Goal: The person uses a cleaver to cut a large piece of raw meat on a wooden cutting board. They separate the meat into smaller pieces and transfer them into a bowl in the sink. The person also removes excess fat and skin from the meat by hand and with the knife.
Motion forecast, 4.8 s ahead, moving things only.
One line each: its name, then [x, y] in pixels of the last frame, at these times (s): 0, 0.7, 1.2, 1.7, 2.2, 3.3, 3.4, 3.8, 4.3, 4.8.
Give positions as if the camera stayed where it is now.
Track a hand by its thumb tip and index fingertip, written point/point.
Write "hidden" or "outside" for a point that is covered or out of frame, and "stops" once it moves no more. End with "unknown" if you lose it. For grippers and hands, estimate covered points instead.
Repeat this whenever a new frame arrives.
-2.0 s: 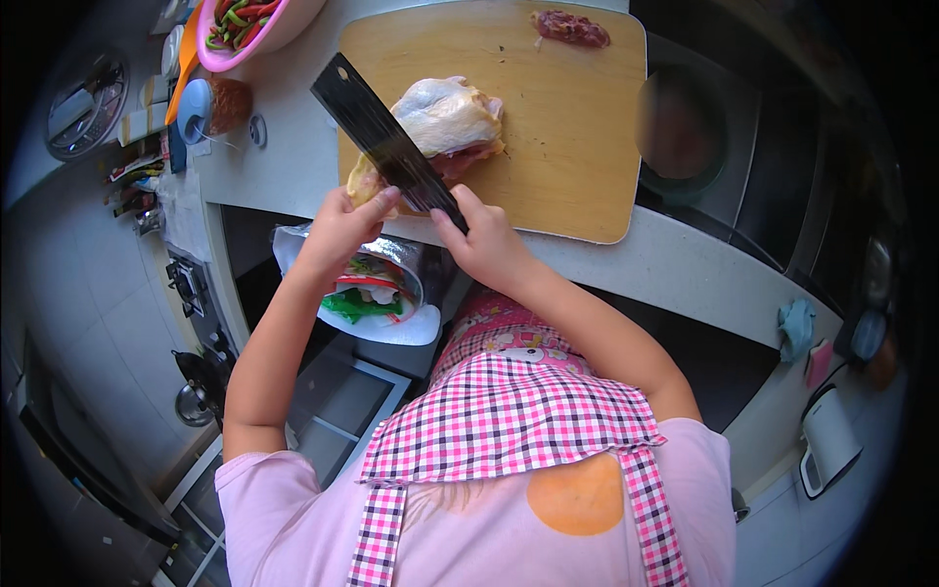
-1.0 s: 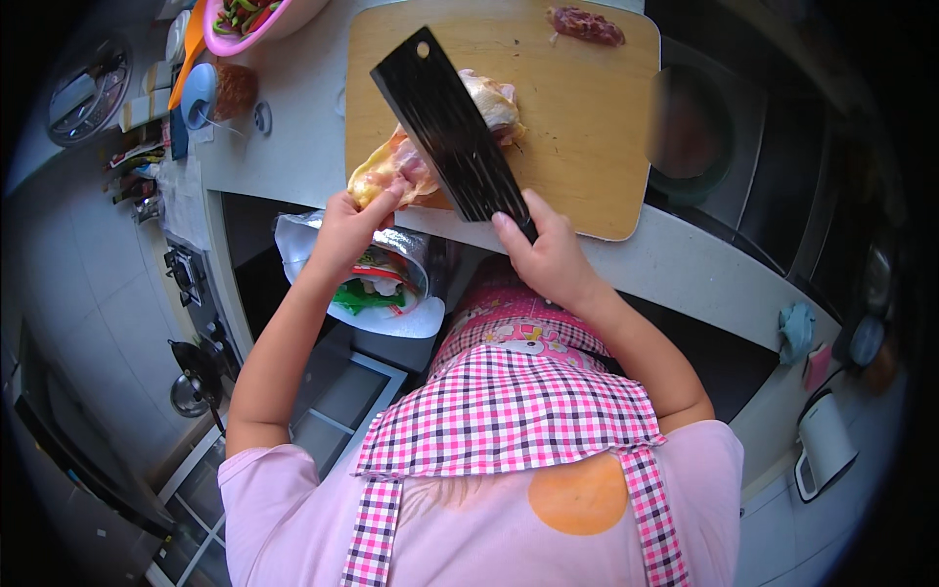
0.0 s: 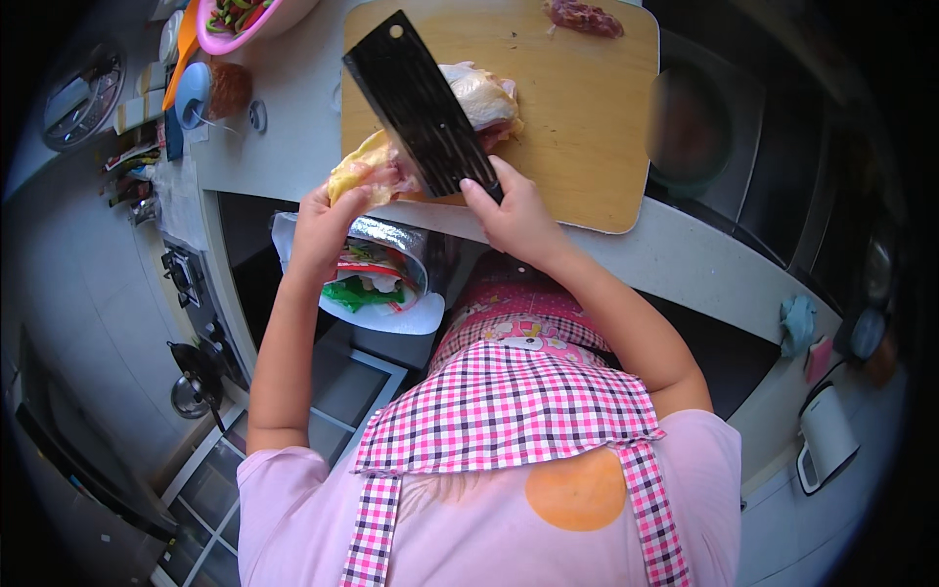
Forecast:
black cleaver: [423, 114] [449, 137] [472, 156] [560, 110] [423, 152] [398, 117] [399, 118] [366, 119] [390, 101] [365, 120]
large raw chicken piece: [425, 144] [413, 147] [416, 153] [431, 135] [399, 156] [396, 156] [397, 156] [424, 123] [392, 157] [419, 126]
left hand: [364, 184]/[374, 175] [375, 152]/[379, 166] [394, 139]/[401, 143] [404, 159]/[404, 163] [376, 168]/[396, 156] [355, 184]/[378, 170] [355, 185]/[379, 171] [361, 177]/[383, 159] [350, 173]/[371, 156] [379, 178]/[384, 158]
right hand: [463, 183]/[465, 178] [494, 215]/[498, 218] [524, 222]/[535, 228] [589, 203]/[596, 199] [459, 236]/[474, 239] [427, 192]/[441, 181] [434, 191]/[448, 182] [406, 194]/[421, 186] [422, 188]/[437, 183] [393, 196]/[403, 181]

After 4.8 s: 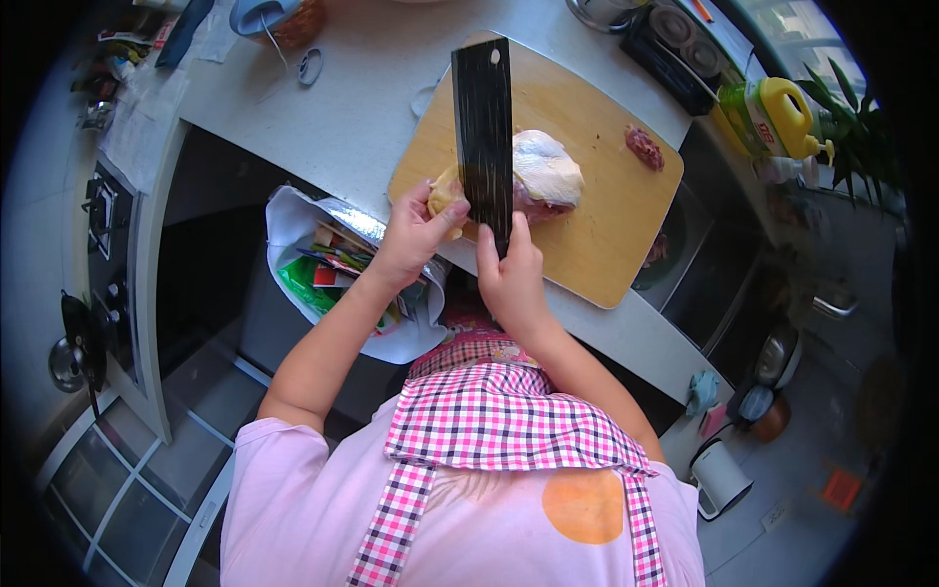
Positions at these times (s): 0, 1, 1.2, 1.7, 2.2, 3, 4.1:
black cleaver: [486, 147] [640, 209] [642, 211] [649, 229] [652, 238] [642, 235] [665, 261]
large raw chicken piece: [522, 176] [528, 180] [522, 182] [513, 190] [503, 189] [525, 155] [539, 157]
left hand: [463, 202]/[466, 185] [513, 195]/[518, 170] [506, 195]/[523, 181] [511, 173]/[545, 177] [530, 201]/[572, 180] [488, 154]/[454, 129] [542, 140]/[532, 149]
right hand: [483, 227]/[492, 217] [632, 285]/[634, 295] [635, 289]/[635, 297] [636, 309]/[632, 312] [640, 316]/[637, 321] [634, 311]/[634, 311] [650, 330]/[646, 328]

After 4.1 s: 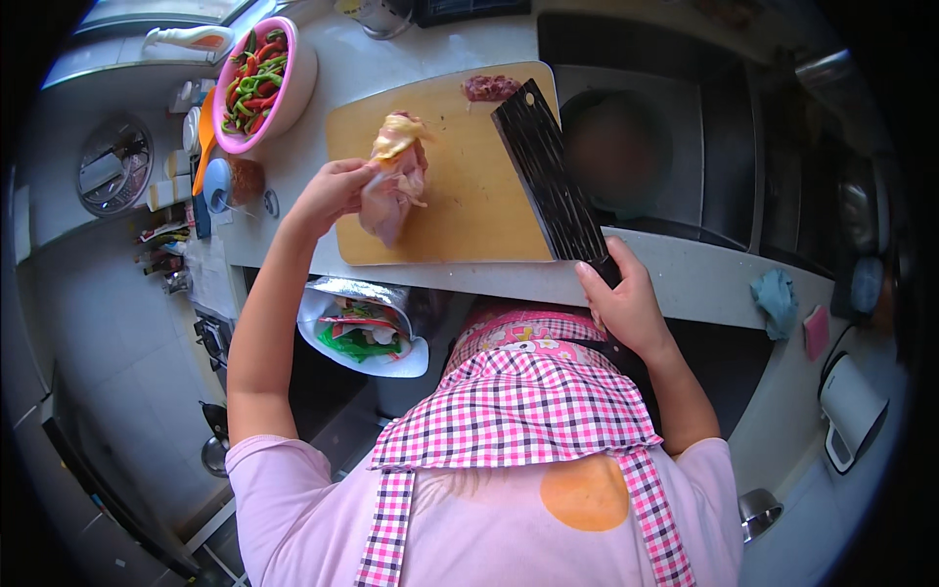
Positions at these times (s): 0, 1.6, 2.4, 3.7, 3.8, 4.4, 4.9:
black cleaver: [553, 182] [427, 153] [386, 158] [428, 218] [416, 221] [375, 154] [463, 177]
large raw chicken piece: [393, 179] [419, 195] [414, 195] [431, 187] [433, 185] [435, 220] [420, 202]
left hand: [379, 169]/[388, 176] [399, 193]/[405, 198] [410, 201]/[414, 201] [448, 234]/[452, 230] [456, 237]/[458, 230] [421, 218]/[421, 210] [426, 235]/[412, 223]
right hand: [579, 267]/[583, 265] [454, 231]/[463, 223] [420, 217]/[416, 195] [490, 268]/[482, 243] [477, 267]/[470, 242] [428, 205]/[433, 190] [501, 255]/[506, 241]

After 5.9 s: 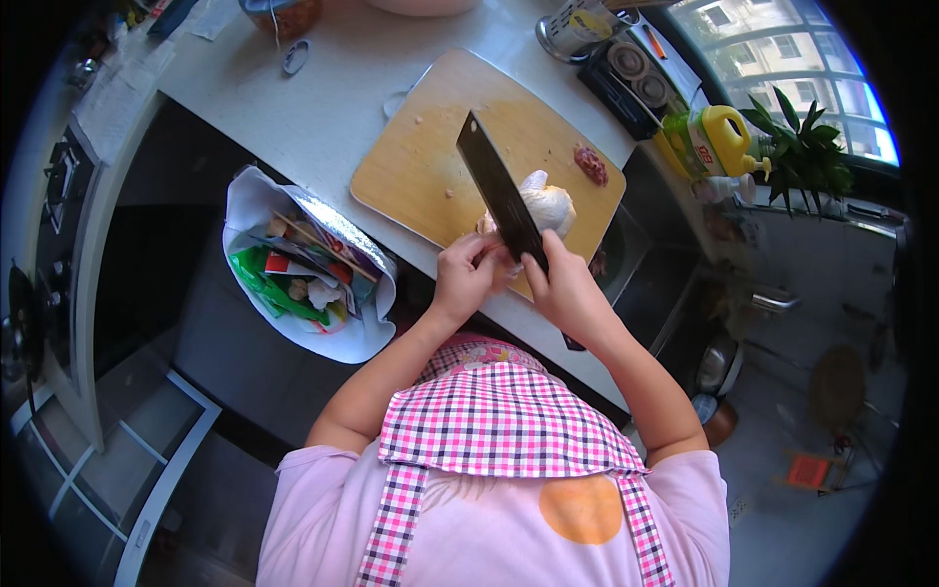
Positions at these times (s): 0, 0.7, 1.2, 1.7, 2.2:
black cleaver: [503, 195] [570, 147] [616, 201] [534, 205] [514, 167]
large raw chicken piece: [536, 217] [508, 229] [529, 176] [511, 190] [522, 195]
left hand: [496, 251]/[499, 243] [495, 199]/[497, 209] [507, 207]/[503, 200] [492, 222]/[492, 224] [482, 211]/[484, 213]
right hand: [525, 258]/[538, 251] [557, 210]/[559, 201] [585, 265]/[586, 266] [520, 287]/[531, 268] [507, 250]/[518, 231]

